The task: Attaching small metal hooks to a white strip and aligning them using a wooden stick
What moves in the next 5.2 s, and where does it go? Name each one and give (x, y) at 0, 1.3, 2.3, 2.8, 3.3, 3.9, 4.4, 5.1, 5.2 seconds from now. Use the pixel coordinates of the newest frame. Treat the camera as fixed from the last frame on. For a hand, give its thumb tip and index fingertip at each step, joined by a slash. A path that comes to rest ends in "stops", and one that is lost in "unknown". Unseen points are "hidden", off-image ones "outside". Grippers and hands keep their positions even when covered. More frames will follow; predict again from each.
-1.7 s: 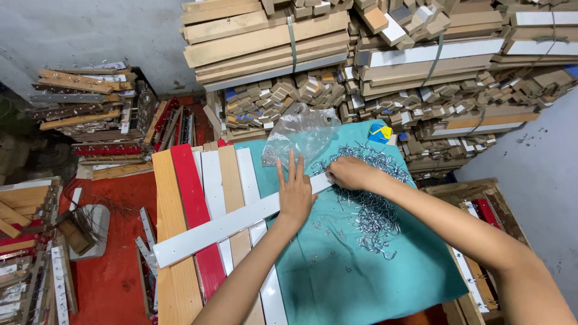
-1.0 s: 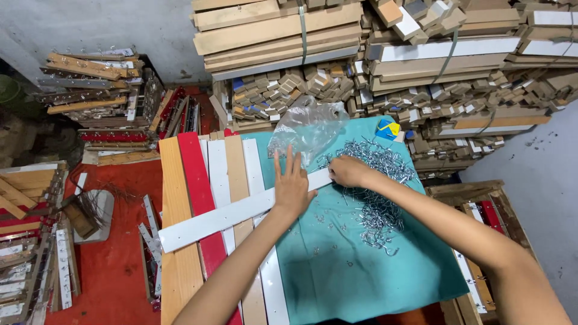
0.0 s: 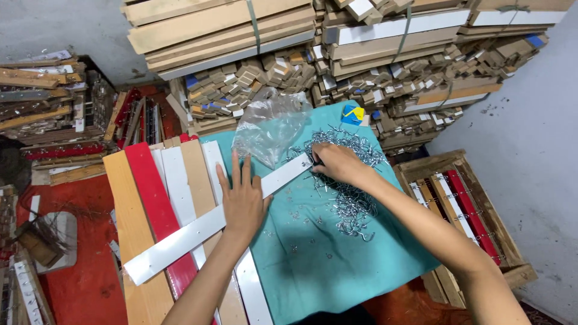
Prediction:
white wooden strip: (221, 215) (226, 213) (225, 216) (223, 217) (223, 216) (257, 190) stops
small metal hook: hidden (287, 179) (284, 181) (281, 179) hidden hidden hidden (302, 154) (303, 154)
left hand: (269, 198)/(256, 181) (271, 199)/(257, 181) (270, 197)/(257, 183) (270, 196)/(256, 181) (269, 197)/(257, 182) (264, 196)/(253, 179) (264, 197)/(250, 181) (274, 191)/(265, 170) (278, 192)/(275, 174)
right hand: (315, 170)/(318, 163) (289, 182)/(292, 181) (289, 182)/(294, 188) (287, 176)/(291, 178) (280, 181)/(285, 182) (301, 162)/(306, 164) (300, 159)/(302, 145) (293, 172)/(297, 173) (303, 179)/(308, 179)

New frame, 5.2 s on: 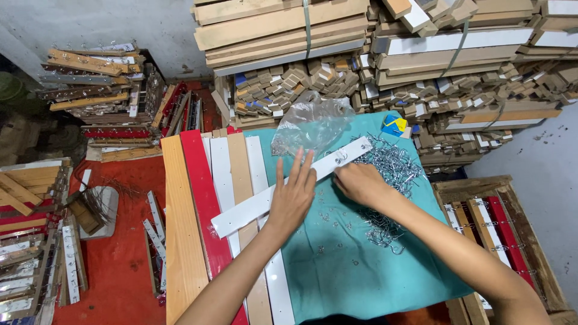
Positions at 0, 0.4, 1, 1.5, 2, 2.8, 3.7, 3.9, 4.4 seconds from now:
small metal hook: hidden hidden hidden (353, 191) (338, 179) (316, 181) (312, 179) stops
left hand: (313, 191)/(312, 172) (328, 194)/(330, 190) (332, 210)/(334, 206) (337, 198)/(335, 189) (331, 193)/(324, 190) (326, 187)/(311, 178) (306, 189)/(289, 174) stops
right hand: (338, 182)/(343, 183) (364, 204)/(357, 187) (378, 189)/(370, 189) (354, 187)/(357, 185) (340, 173)/(336, 169) (319, 191)/(323, 186) (317, 181)/(315, 182) (315, 179)/(318, 185) (319, 181)/(321, 185)

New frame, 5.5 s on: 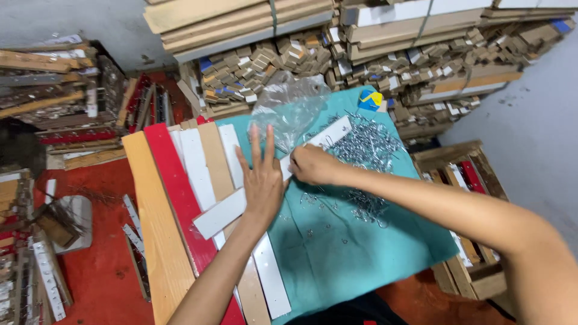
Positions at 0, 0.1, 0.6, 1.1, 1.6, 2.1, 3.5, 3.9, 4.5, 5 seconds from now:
white wooden strip: (274, 175) (273, 175) (274, 174) (287, 155) (289, 159) (288, 158) stops
left hand: (284, 177)/(274, 159) (285, 175)/(272, 162) (285, 175)/(273, 163) (278, 169)/(267, 159) (287, 175)/(269, 162) (289, 173)/(268, 161) (268, 183)/(254, 166) stops
right hand: (294, 168)/(298, 172) (289, 164)/(297, 168) (290, 163)/(298, 170) (299, 147)/(307, 153) (302, 153)/(309, 158) (317, 173)/(321, 173) (283, 172)/(285, 173) (282, 175)/(282, 177) stops

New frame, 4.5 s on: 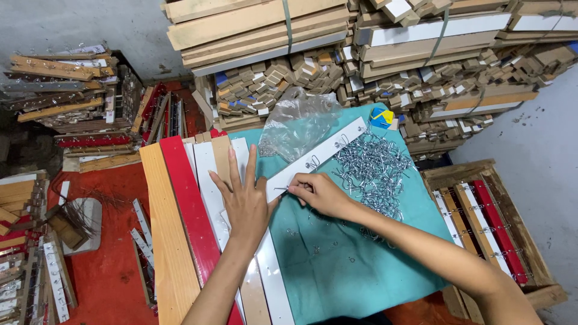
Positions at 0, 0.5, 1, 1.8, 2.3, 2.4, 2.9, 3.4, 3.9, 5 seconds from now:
white wooden strip: (295, 172) (295, 170) (296, 171) (295, 172) (296, 171) (297, 171) (308, 165) (320, 162) stops
small metal hook: (282, 188) (282, 187) (279, 190) hidden hidden hidden hidden hidden hidden (299, 177)
left hand: (274, 196)/(262, 180) (275, 195)/(263, 179) (276, 196)/(264, 180) (277, 196)/(265, 182) (279, 197)/(266, 184) (280, 195)/(266, 183) (281, 193)/(271, 179) (277, 197)/(266, 177) (283, 196)/(267, 177) (273, 194)/(265, 195)
right hand: (292, 190)/(291, 194) (292, 189)/(291, 194) (285, 189)/(291, 192) (283, 194)/(285, 191) (279, 199)/(280, 192) (279, 195)/(282, 197) (291, 195)/(286, 185) (305, 182)/(302, 181) (303, 175)/(299, 174) (299, 178)/(305, 180)

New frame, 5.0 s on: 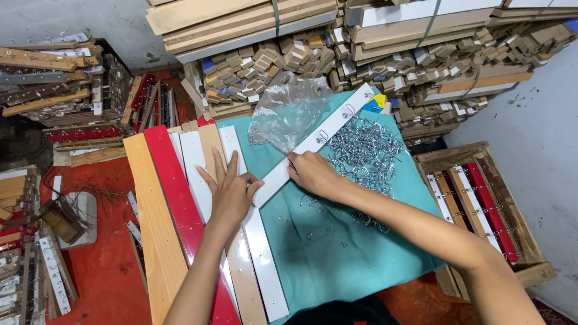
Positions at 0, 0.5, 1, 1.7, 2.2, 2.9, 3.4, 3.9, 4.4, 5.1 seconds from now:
small metal hook: hidden hidden (299, 205) (267, 202) (257, 200) (256, 201) (255, 201) hidden hidden hidden
right hand: (290, 166)/(297, 167) (306, 196)/(309, 192) (298, 200)/(300, 197) (276, 194)/(279, 192) (276, 192)/(280, 194) (274, 192)/(281, 195) (274, 193)/(281, 195) (268, 201)/(264, 197) (268, 203)/(263, 194) (262, 199)/(264, 194)

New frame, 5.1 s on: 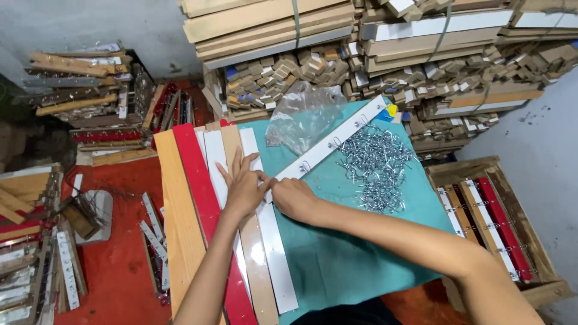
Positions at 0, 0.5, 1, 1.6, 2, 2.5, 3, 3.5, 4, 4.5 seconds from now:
white wooden strip: (325, 147) (321, 148) (324, 145) (313, 148) (287, 165) (291, 167) stops
left hand: (272, 182)/(270, 182) (271, 179)/(266, 179) (267, 167)/(266, 171) (284, 143)/(280, 140) (290, 160)/(278, 153) (297, 173)/(286, 160) (302, 170)/(290, 164) (303, 172)/(289, 165) (292, 152)/(280, 142) (282, 145)/(266, 128)
right hand: (276, 194)/(279, 189) (303, 169)/(311, 160) (319, 146)/(310, 142) (301, 153)/(296, 148) (285, 168)/(287, 163) (311, 175)/(303, 148) (313, 163)/(306, 153) (328, 164)/(305, 153) (327, 127)/(340, 105) (326, 121)/(320, 98)

